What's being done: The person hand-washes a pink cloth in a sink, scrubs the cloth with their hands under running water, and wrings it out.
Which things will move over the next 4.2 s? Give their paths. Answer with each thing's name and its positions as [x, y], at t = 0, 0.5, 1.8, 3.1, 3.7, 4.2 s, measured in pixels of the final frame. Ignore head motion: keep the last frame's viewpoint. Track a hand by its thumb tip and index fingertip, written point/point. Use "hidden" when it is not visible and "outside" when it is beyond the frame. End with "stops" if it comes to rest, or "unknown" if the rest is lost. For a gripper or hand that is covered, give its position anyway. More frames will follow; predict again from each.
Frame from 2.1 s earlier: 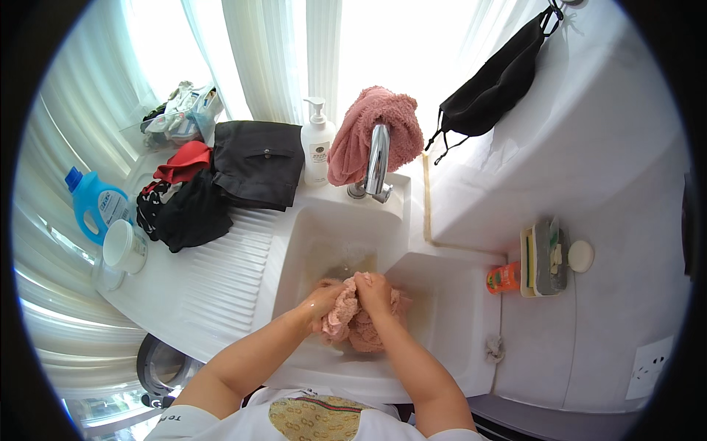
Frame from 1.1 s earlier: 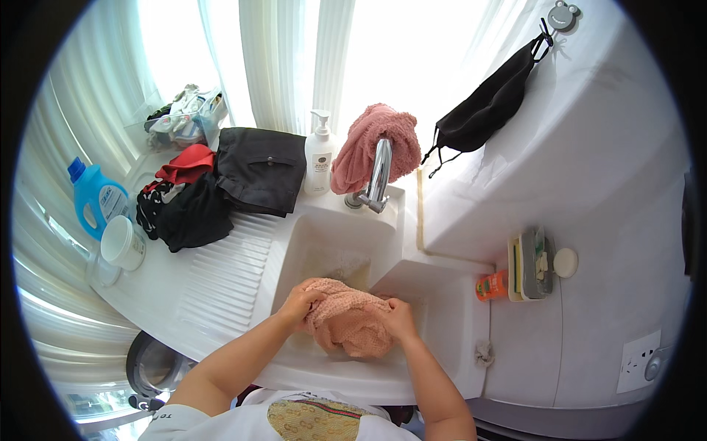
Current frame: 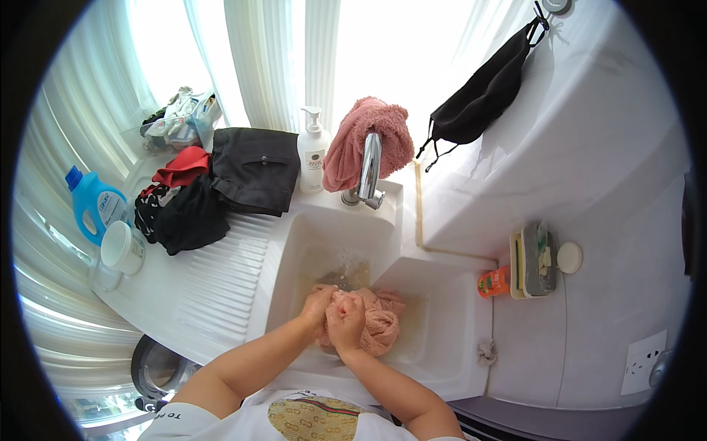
peach-pink textured cloth: [367, 320] [350, 313] [374, 309] [380, 319] [383, 318] [358, 317]
left hand: [335, 289]/[341, 294] [339, 310]/[325, 292] [328, 298]/[333, 290] [339, 278]/[346, 287] [343, 285]/[353, 295] [321, 282]/[329, 291]
right hand: [336, 302]/[342, 310] [351, 307]/[368, 287] [403, 293]/[403, 283] [345, 295]/[344, 293] [346, 293]/[355, 289] [386, 294]/[394, 304]

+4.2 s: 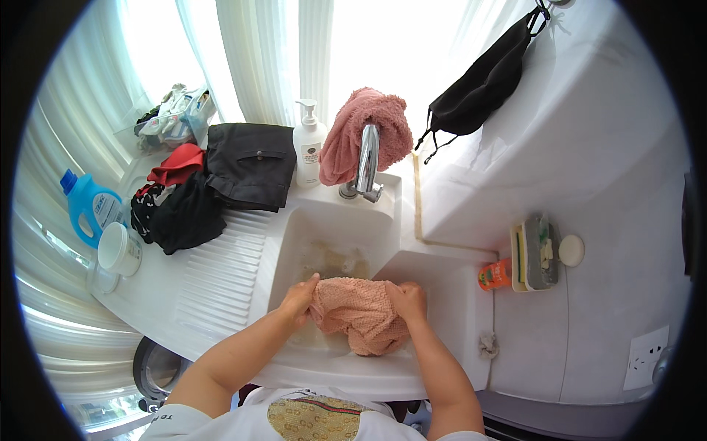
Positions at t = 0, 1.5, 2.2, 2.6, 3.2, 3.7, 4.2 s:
peach-pink textured cloth: [359, 312] [346, 292] [358, 298] [374, 306] [366, 314] [363, 312] [276, 296]
left hand: [320, 277]/[329, 286] [321, 251]/[333, 249] [317, 265]/[330, 263] [342, 293]/[352, 271] [368, 330]/[365, 306] [361, 332]/[362, 315] [242, 269]/[249, 248]
right hand: [386, 289]/[395, 298] [365, 325]/[385, 277] [388, 294]/[392, 276] [420, 295]/[401, 282] [377, 289]/[359, 291] [367, 291]/[357, 288] [303, 269]/[303, 255]

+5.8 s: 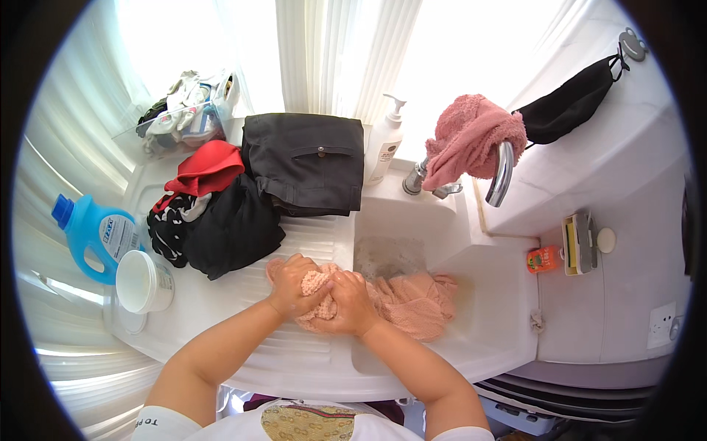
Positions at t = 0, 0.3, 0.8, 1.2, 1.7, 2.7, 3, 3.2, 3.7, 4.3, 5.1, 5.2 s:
peach-pink textured cloth: [370, 301] [368, 305] [333, 307] [332, 308] [343, 309] [342, 279] [313, 304] [314, 306] [325, 309] [327, 310] [335, 306] [326, 310]
round metal drain stopper: [389, 276] [389, 276] [389, 276] [389, 275] [448, 294] [445, 288] stops
left hand: [328, 286]/[319, 281] [317, 303]/[294, 286] [372, 339]/[374, 311] [372, 338]/[366, 323] [373, 339]/[367, 320] [305, 325]/[282, 305] [334, 307]/[309, 263] [345, 269]/[331, 233] [381, 274]/[368, 263] [376, 269]/[362, 264] [364, 343]/[356, 297] [358, 339]/[347, 275]
right hand: [314, 321]/[325, 279] [416, 316]/[429, 286] [386, 316]/[387, 310] [381, 281]/[382, 276] [436, 301]/[436, 289] [386, 276]/[379, 243] [337, 299]/[356, 258] [330, 300]/[356, 254] [365, 289]/[375, 274] [367, 283]/[368, 269] [367, 271]/[359, 261] [347, 298]/[352, 276]

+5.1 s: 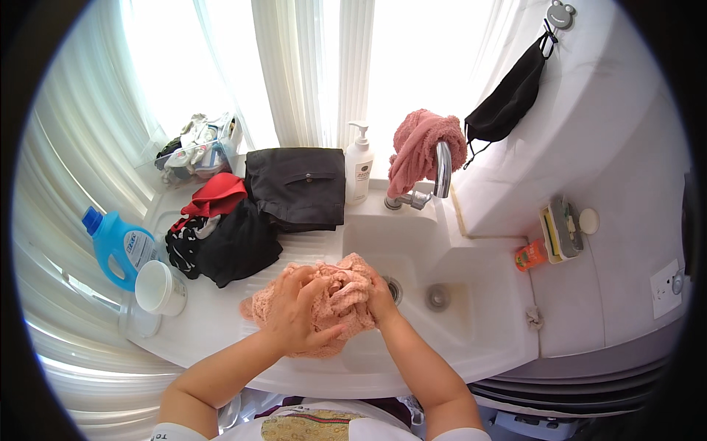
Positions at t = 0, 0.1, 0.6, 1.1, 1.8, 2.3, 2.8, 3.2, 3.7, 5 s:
peach-pink textured cloth: [323, 304] [315, 307] [309, 315] [312, 308] [313, 300] [305, 311] [312, 303] [315, 300] [317, 300] [330, 323]
left hand: [346, 333]/[334, 288] [342, 330]/[327, 272] [341, 293]/[336, 284] [344, 288]/[341, 279] [332, 280]/[323, 269] [326, 349]/[322, 306] [337, 314]/[339, 295] [341, 309]/[339, 291] [351, 297]/[352, 279] [331, 319]/[325, 305]
right hand: [353, 277]/[347, 269] [335, 300]/[339, 280] [351, 293]/[351, 284] [350, 287]/[347, 280] [341, 269]/[355, 244] [312, 365]/[329, 307] [327, 331]/[343, 298] [338, 324]/[342, 303] [344, 311]/[348, 292] [323, 344]/[340, 298]

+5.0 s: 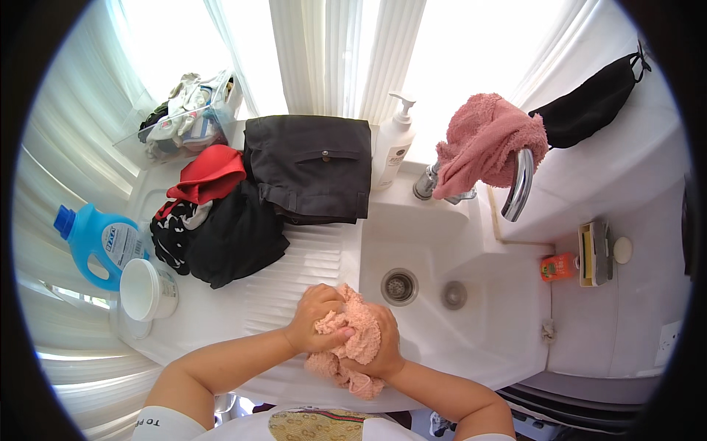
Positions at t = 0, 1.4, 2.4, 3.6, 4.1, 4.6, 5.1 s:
peach-pink textured cloth: [348, 336] [348, 349] [358, 332] [287, 314] [295, 313] stops
round metal drain stopper: [454, 294] [454, 294] [454, 294] [462, 297] [409, 296] [398, 296] [414, 325]
chrome faucet handle: [462, 195] [462, 195] [462, 195] [462, 195] [462, 195] [462, 195] [483, 194]
left hand: [350, 334]/[343, 315] [347, 347]/[338, 315] [365, 281]/[354, 291] [375, 340]/[368, 307] [399, 339]/[394, 324] [394, 327]/[388, 308] [414, 303]/[403, 287]
right hand: [338, 358]/[361, 307] [316, 369]/[330, 333] [372, 299]/[373, 284] [429, 286]/[435, 277] [401, 294]/[402, 286] [382, 294]/[383, 286] [458, 183]/[466, 172]

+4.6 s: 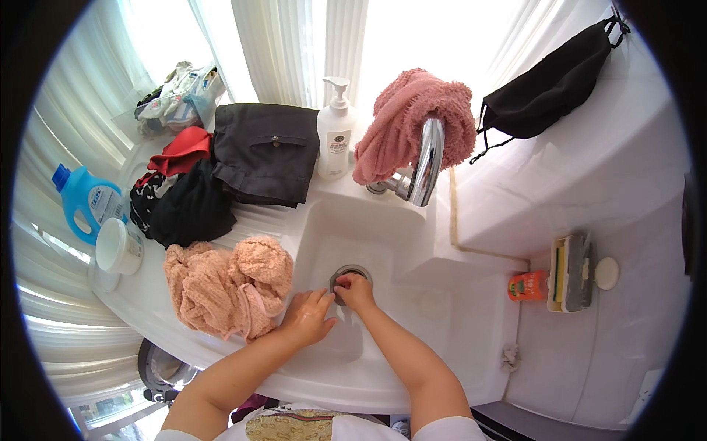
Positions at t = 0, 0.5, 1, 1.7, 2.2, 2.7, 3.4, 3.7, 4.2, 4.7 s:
round metal drain stopper: [344, 291] [346, 321] [346, 321] [346, 321] [346, 321] [346, 321] [346, 321] [346, 321] [334, 304] [354, 283]
chrome faucet handle: [404, 190] [429, 188] [416, 192] stops
left hand: [336, 323]/[332, 303] [354, 299]/[348, 282] [328, 260]/[344, 265] [388, 272]/[399, 277] [353, 257]/[369, 260] [354, 299]/[350, 304] [308, 303]/[311, 310] [342, 239]/[354, 244] [321, 283]/[314, 283] [324, 293]/[320, 294]
right hand: [337, 290]/[339, 282] [411, 178]/[424, 168] [367, 259]/[353, 259] [428, 295]/[415, 285] [382, 256]/[364, 263] [400, 308]/[394, 313] [362, 293]/[353, 300] [368, 247]/[354, 249] [328, 308]/[322, 292] [354, 282]/[358, 273]

